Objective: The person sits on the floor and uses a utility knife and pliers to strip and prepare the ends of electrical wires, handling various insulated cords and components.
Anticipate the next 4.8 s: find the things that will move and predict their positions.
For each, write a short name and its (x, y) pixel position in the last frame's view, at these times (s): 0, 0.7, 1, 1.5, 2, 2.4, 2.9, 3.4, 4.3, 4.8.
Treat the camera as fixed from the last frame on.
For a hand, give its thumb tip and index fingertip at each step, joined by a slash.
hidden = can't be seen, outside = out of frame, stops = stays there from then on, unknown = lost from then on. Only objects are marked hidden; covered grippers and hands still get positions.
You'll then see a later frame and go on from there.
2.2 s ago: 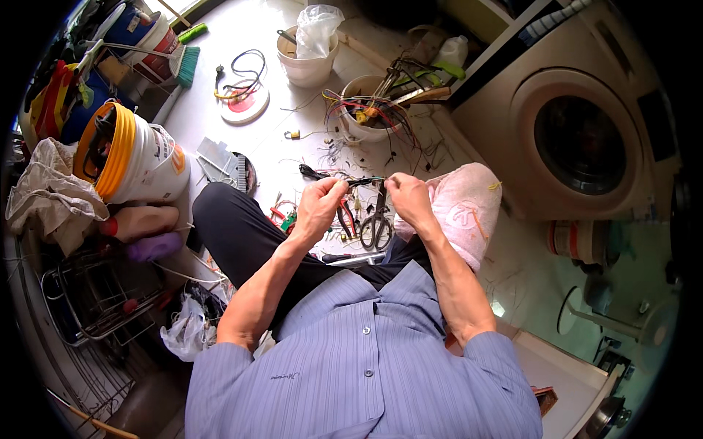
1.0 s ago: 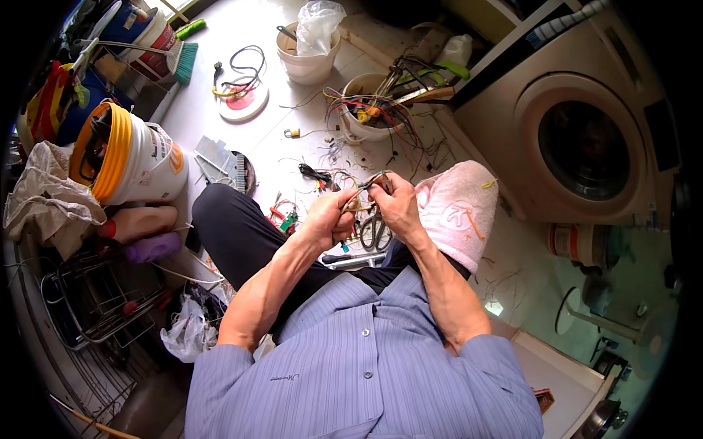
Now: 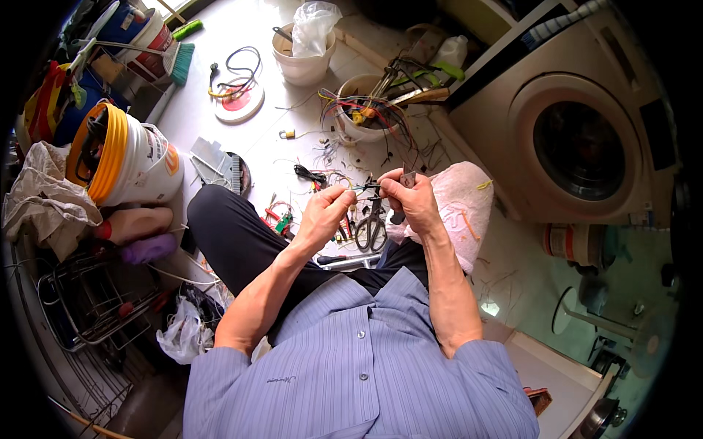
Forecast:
bundle of sleeved electrical wires: (358, 191) (352, 188) (353, 194) (363, 193) (344, 200) (336, 194) (323, 190) (318, 187) (367, 201) (351, 195)
gray utility knife: (406, 182) (407, 185) (400, 180) (406, 176) (402, 177) (369, 210) (366, 210) (363, 210) (414, 168) (408, 173)
left hand: (353, 193)/(348, 211) (346, 185)/(356, 194) (348, 189)/(360, 192) (355, 193)/(363, 199) (344, 183)/(353, 191) (334, 176)/(342, 182) (321, 170)/(326, 173) (309, 162)/(314, 165) (362, 206)/(369, 211) (344, 182)/(356, 190)
right hand: (384, 181)/(381, 178) (402, 159)/(389, 164) (382, 173)/(378, 176) (387, 167)/(385, 174) (381, 172)/(382, 186) (355, 215)/(358, 221) (353, 209)/(358, 208) (342, 220)/(345, 225) (392, 159)/(393, 169) (387, 164)/(385, 164)

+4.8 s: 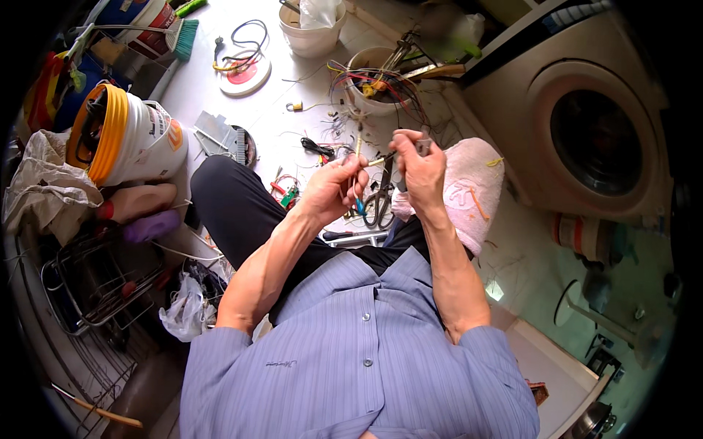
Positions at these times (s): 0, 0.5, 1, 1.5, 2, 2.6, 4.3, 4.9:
bundle of sleeved electrical wires: (358, 169) (330, 160) (327, 159) (327, 155) (355, 158) (357, 160) (324, 119) (288, 104)
gray utility knife: (420, 149) (366, 186) (386, 172) (384, 176) (420, 144) (424, 148) (365, 104) (339, 190)
left hand: (352, 156)/(365, 164) (316, 135)/(328, 138) (310, 132)/(321, 135) (314, 131)/(325, 140) (346, 154)/(351, 168) (353, 152)/(355, 168) (331, 119)/(339, 125) (302, 106)/(296, 115)
right hand: (397, 138)/(395, 138) (348, 192)/(348, 197) (365, 176)/(360, 184) (361, 182)/(364, 191) (395, 139)/(389, 139) (394, 146)/(393, 143) (355, 111)/(355, 117) (348, 184)/(350, 189)

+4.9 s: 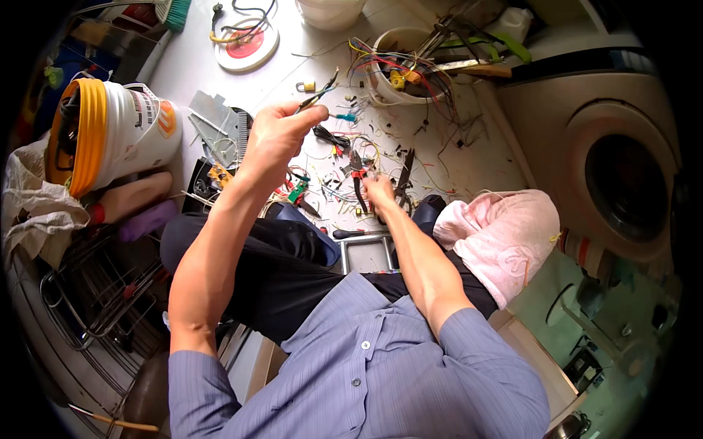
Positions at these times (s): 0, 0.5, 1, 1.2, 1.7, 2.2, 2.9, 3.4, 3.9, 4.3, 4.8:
bundle of sleeved electrical wires: (308, 105) (323, 106) (325, 110) (318, 98) (341, 108) (355, 125) (357, 136) (367, 142) (362, 155) (296, 110) (384, 132)
gray utility knife: (360, 203) (341, 222) stops
red-handled pliers: (359, 179) (359, 179) (356, 175) (360, 164) (400, 173) (393, 161) (386, 153) (394, 158) (413, 155) (444, 141) (439, 137)
left hand: (325, 109)/(318, 121) (332, 113)/(338, 122) (342, 114)/(335, 125) (335, 99)/(335, 109) (350, 104)/(352, 111) (367, 118)/(365, 124) (378, 136)/(374, 141) (385, 145)/(379, 150) (369, 109)/(374, 119) (308, 57)/(300, 70) (396, 124)/(401, 114)
right hand: (364, 178)/(365, 184) (356, 198)/(370, 186) (362, 188)/(371, 185) (360, 182)/(365, 190) (399, 190)/(377, 184) (391, 188)/(385, 180) (384, 178)/(386, 174) (385, 181)/(391, 197) (394, 177)/(391, 189) (420, 165)/(421, 164) (425, 159)/(427, 155)

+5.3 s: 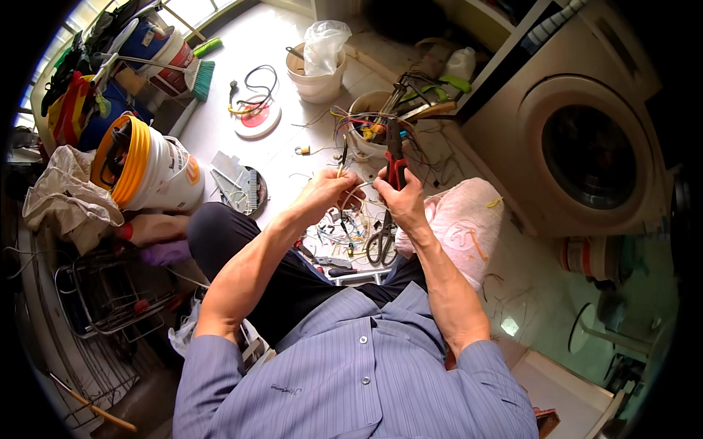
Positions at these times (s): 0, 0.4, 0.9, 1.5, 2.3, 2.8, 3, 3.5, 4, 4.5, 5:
bundle of sleeved electrical wires: (343, 184) (337, 174) (321, 169) (336, 177) (335, 171) (337, 174) (335, 176) (279, 154) (335, 172) (340, 174) (303, 163)
red-handled pliers: (395, 165) (389, 163) (363, 187) (362, 186) (368, 184) (372, 178) (377, 175) (388, 173) (384, 171) (382, 172) (374, 173)
left hand: (353, 172)/(359, 183) (351, 172)/(348, 178) (326, 156)/(331, 157) (347, 170)/(344, 178) (350, 160)/(352, 164) (341, 148)/(349, 147) (335, 142)/(343, 143) (285, 116)/(285, 123) (347, 158)/(351, 164) (351, 163)/(355, 171) (303, 132)/(308, 138)
right hand: (377, 182)/(381, 180) (378, 173)/(375, 182) (363, 198)/(358, 201) (361, 201)/(367, 197) (363, 200)/(361, 209) (359, 199)/(357, 193) (360, 200)/(361, 192) (369, 194)/(371, 187) (367, 189)/(367, 186) (366, 191)/(366, 184) (358, 201)/(359, 193)

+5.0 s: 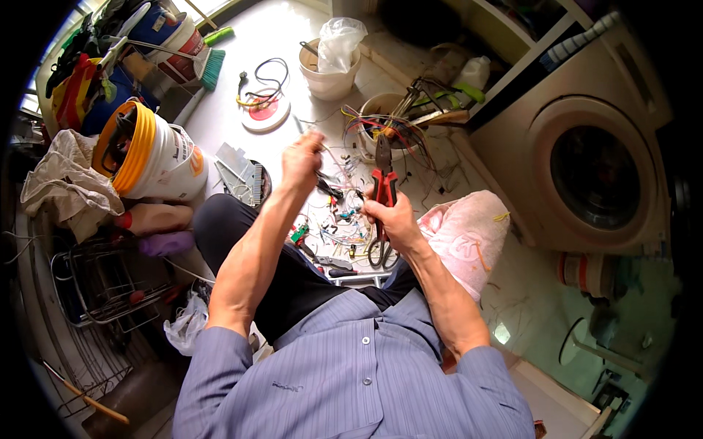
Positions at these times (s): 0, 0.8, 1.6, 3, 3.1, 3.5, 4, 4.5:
bundle of sleeved electrical wires: (312, 162) (351, 179) (346, 175) (323, 157) (314, 155) (297, 147) (354, 160) (358, 164)
red-handled pliers: (384, 179) (405, 180) (384, 182) (379, 180) (384, 181) (412, 178) (381, 190) (453, 170)
left hand: (314, 131)/(318, 138) (360, 158)/(372, 168) (343, 142)/(351, 152) (304, 120)/(311, 130) (291, 115)/(298, 125) (285, 117)/(291, 133) (351, 142)/(361, 150) (360, 155)/(364, 165)
right hand: (367, 206)/(368, 198) (385, 199)/(387, 192) (367, 202)/(368, 197) (363, 200)/(365, 194) (368, 202)/(370, 196) (390, 195)/(393, 189) (367, 207)/(371, 198) (430, 169)/(434, 166)

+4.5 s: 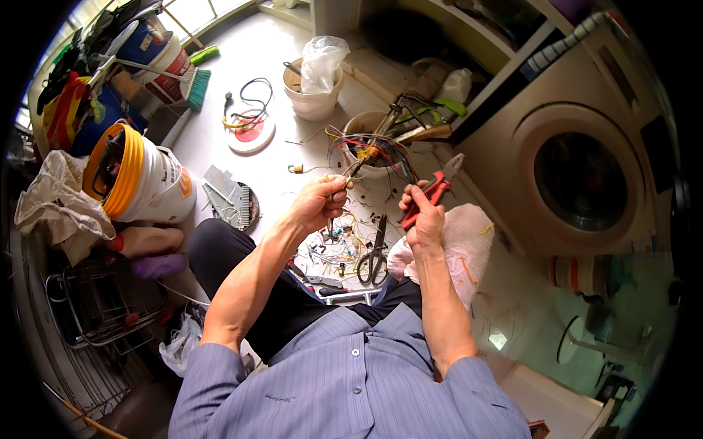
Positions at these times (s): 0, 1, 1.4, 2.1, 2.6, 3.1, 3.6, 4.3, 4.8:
bundle of sleeved electrical wires: (343, 187) (379, 211) (370, 218) (374, 217) (353, 232) (338, 229) (318, 237) (326, 216) (318, 188)
red-handled pliers: (436, 187) (425, 180) (422, 179) (418, 183) (447, 185) (457, 192) (455, 192) (384, 189) (361, 182)
left hand: (344, 177)/(348, 187) (377, 210)/(375, 222) (369, 207)/(376, 219) (375, 217)/(371, 230) (350, 230)/(351, 244) (339, 226)/(342, 235) (320, 212)/(331, 220) (337, 218)/(334, 219) (324, 196)/(327, 201)
right hand: (414, 187)/(417, 183) (392, 191)/(399, 185) (391, 190)/(399, 186) (389, 191)/(393, 188) (421, 179)/(427, 177) (426, 181)/(434, 179) (428, 182)/(436, 180) (375, 203)/(380, 201) (358, 201)/(360, 201)

